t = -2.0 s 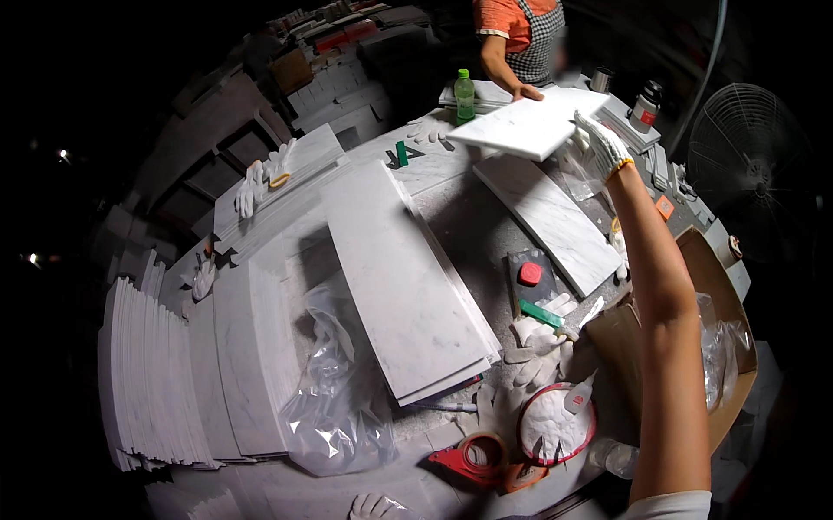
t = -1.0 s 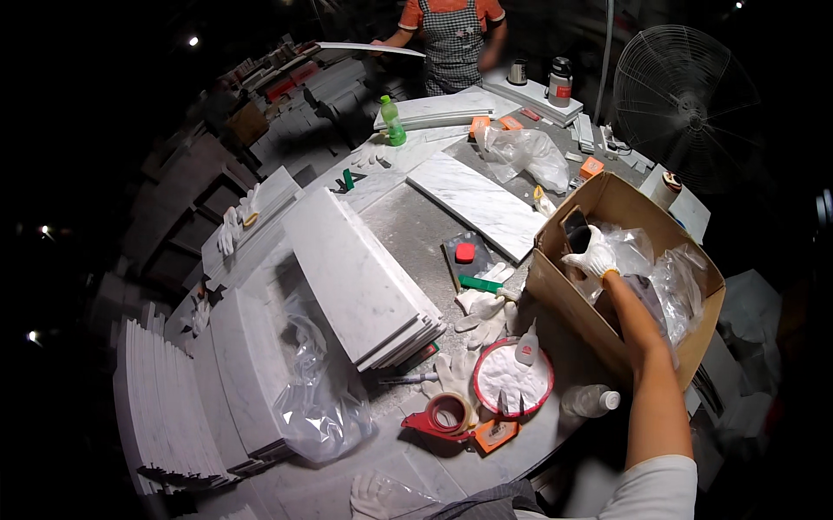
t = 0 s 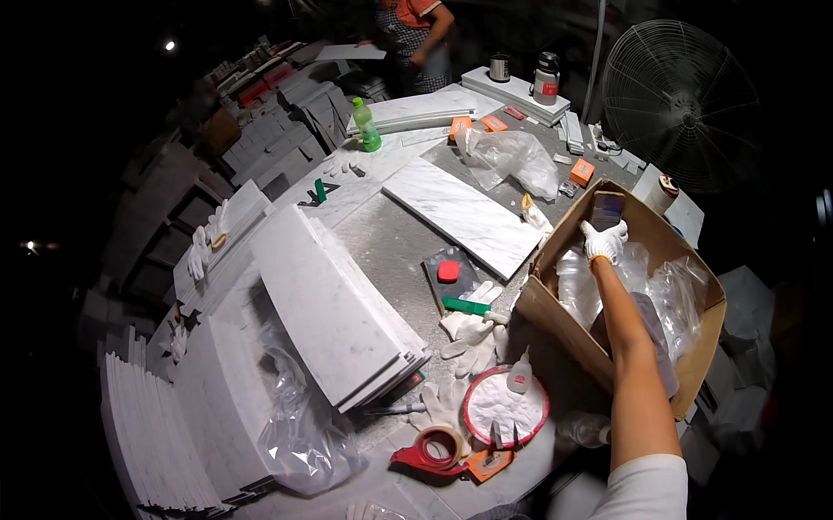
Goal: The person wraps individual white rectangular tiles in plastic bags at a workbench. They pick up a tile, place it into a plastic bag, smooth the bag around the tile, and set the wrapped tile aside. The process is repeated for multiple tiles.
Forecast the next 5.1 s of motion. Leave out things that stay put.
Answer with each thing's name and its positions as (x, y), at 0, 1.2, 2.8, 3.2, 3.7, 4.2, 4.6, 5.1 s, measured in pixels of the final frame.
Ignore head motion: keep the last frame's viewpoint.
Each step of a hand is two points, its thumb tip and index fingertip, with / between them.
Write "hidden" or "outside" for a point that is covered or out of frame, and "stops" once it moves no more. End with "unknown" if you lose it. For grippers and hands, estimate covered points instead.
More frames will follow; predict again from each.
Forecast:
smartphone: (607, 213) (591, 248) stops
clear plastic sheet: (401, 517) (401, 517) (366, 506) (365, 516) (359, 511) (361, 517) (363, 513) (361, 508)
left hand: (386, 518)/(383, 506) (390, 515)/(384, 501) (396, 500)/(391, 489) (398, 508)/(395, 494) (390, 517)/(383, 503) outside outside outside

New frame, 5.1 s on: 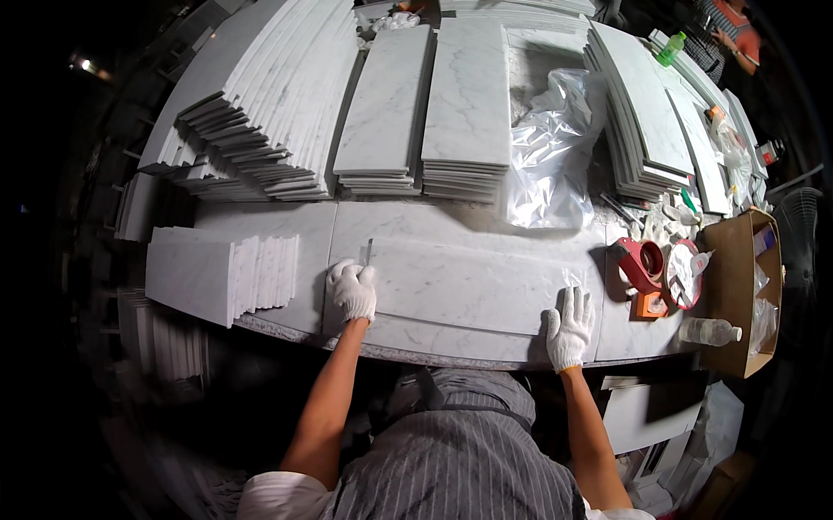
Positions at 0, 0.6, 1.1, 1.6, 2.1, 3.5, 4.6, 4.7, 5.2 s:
left hand: (369, 270)/(361, 271) (521, 304)/(534, 284) (533, 314)/(545, 294) (525, 316)/(534, 295) (527, 311)/(538, 292) (426, 241)/(426, 221) (418, 132)/(407, 115) (404, 141)/(392, 119) (228, 247)/(219, 244)
right hand: (553, 312)/(573, 290) (553, 314)/(576, 292) (570, 350)/(584, 347) (574, 351)/(583, 352) (545, 304)/(556, 283) (542, 304)/(553, 280) (547, 311)/(557, 289) (547, 310)/(558, 287) (542, 303)/(551, 280)

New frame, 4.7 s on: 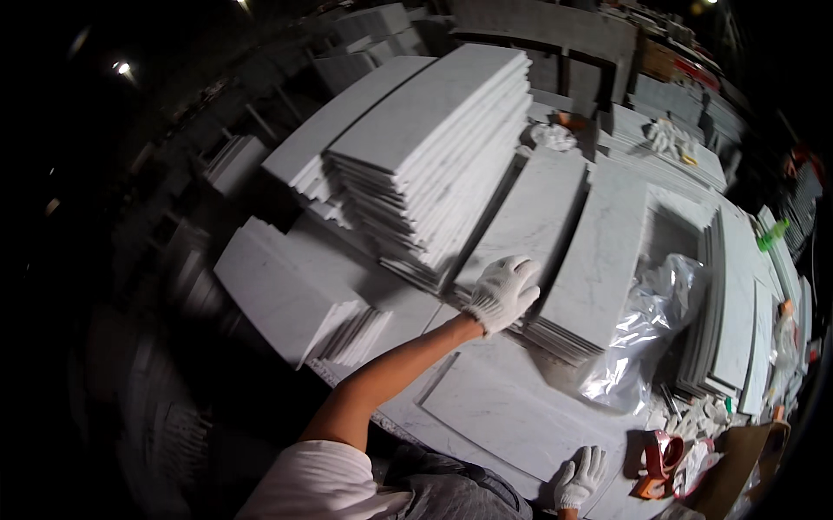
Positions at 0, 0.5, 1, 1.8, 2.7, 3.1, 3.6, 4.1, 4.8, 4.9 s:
white marble tile: (271, 292) (257, 290) (267, 298) (277, 287) (393, 323) (536, 439) (530, 438) (526, 436) (524, 426) (522, 425)
left hand: (530, 288)/(528, 261) (324, 294)/(316, 285) (320, 294)/(312, 291) (246, 283)/(259, 285) (352, 394)/(358, 371) (469, 443)/(488, 429) (503, 444)/(516, 442) (504, 453)/(518, 442) (447, 393)/(429, 371) (443, 392)/(426, 372)
right hand: (570, 464)/(588, 449) (569, 459)/(586, 443) (577, 461)/(591, 446) (578, 461)/(594, 445) (576, 461)/(592, 446) (594, 463)/(609, 447) (621, 461)/(622, 442) (595, 461)/(620, 443) (595, 463)/(613, 457) (597, 460)/(613, 456)

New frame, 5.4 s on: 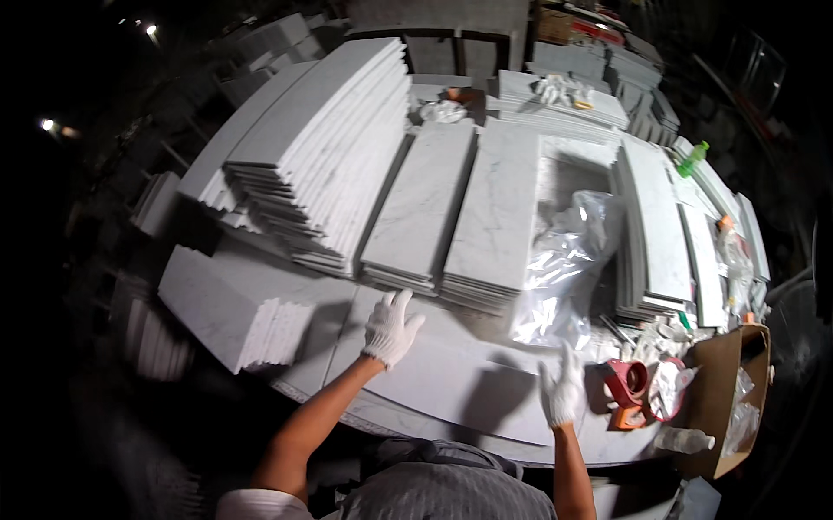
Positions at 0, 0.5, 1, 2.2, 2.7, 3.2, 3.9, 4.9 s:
white marble tile with dark vein: (497, 208) (501, 205) (498, 201) (465, 392) (470, 390) (470, 388) (459, 379) (459, 379)
left hand: (423, 321)/(408, 295) (472, 260)/(451, 237) (465, 235)/(455, 236) (377, 345)/(375, 337) (387, 339)/(376, 321) (388, 342)/(372, 325) (373, 394)/(353, 368) (369, 395)/(374, 406)
right hand: (543, 366)/(568, 344) (499, 300)/(520, 280) (496, 303)/(503, 297) (499, 426)/(492, 424) (502, 421)/(485, 422) (556, 420)/(573, 415) (532, 449)/(566, 437) (532, 453)/(522, 457)

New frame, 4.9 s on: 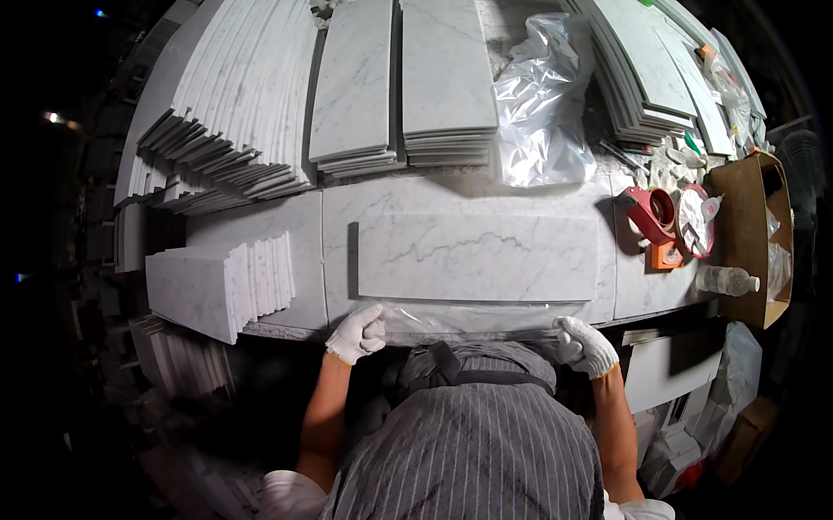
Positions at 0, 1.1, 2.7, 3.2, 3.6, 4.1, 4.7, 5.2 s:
clear plastic sheet: (471, 318) (474, 228) (439, 232) (447, 236) (457, 231) (465, 234) (468, 218) (471, 199)
white marble tile: (187, 295) (187, 295) (196, 285) (183, 296) (186, 294) (185, 356) (510, 253) (516, 255)
left hand: (376, 305)/(386, 315) (420, 224)/(414, 210) (208, 310)/(209, 312) (175, 309)/(182, 303) (177, 305)/(196, 292) (225, 412)/(214, 397) (396, 351)/(387, 325) (438, 293)/(449, 280)
right hand: (572, 316)/(564, 324) (539, 233)/(548, 210) (539, 228)/(542, 213) (546, 221)/(545, 212) (544, 222)/(544, 213) (544, 224)/(543, 216) (579, 190)/(569, 183) (585, 177)/(563, 190)

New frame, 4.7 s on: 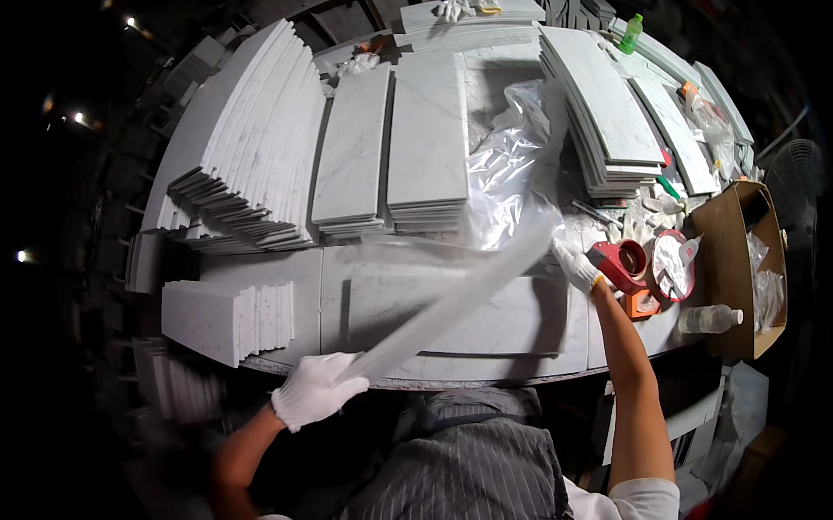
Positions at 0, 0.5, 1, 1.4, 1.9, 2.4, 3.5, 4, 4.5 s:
clear plastic sheet: (449, 279) (451, 262) (442, 260) stops
white marble tile: (449, 305) (461, 309) (438, 311) (444, 308) (442, 311) (459, 312) (536, 243) (536, 243) hidden
white marble tile: (605, 94) (605, 94) (605, 94) (605, 94) (605, 94) (605, 94) (588, 103) (559, 158) (497, 317)
left hand: (362, 385)/(357, 364) (406, 342)/(416, 331) (429, 341)/(429, 321) (373, 314)/(351, 303) (373, 314)/(352, 303) (369, 317)/(349, 305) (579, 132)/(560, 143) (518, 219)/(515, 211) (350, 283)/(372, 290)
right hand: (551, 249)/(544, 244) (556, 237)/(537, 251) (548, 259)/(541, 252) (542, 262)/(542, 257) (537, 262)/(538, 258) (580, 219)/(580, 198) (618, 175)/(631, 171) (621, 197)/(626, 186) (573, 344)/(574, 350)

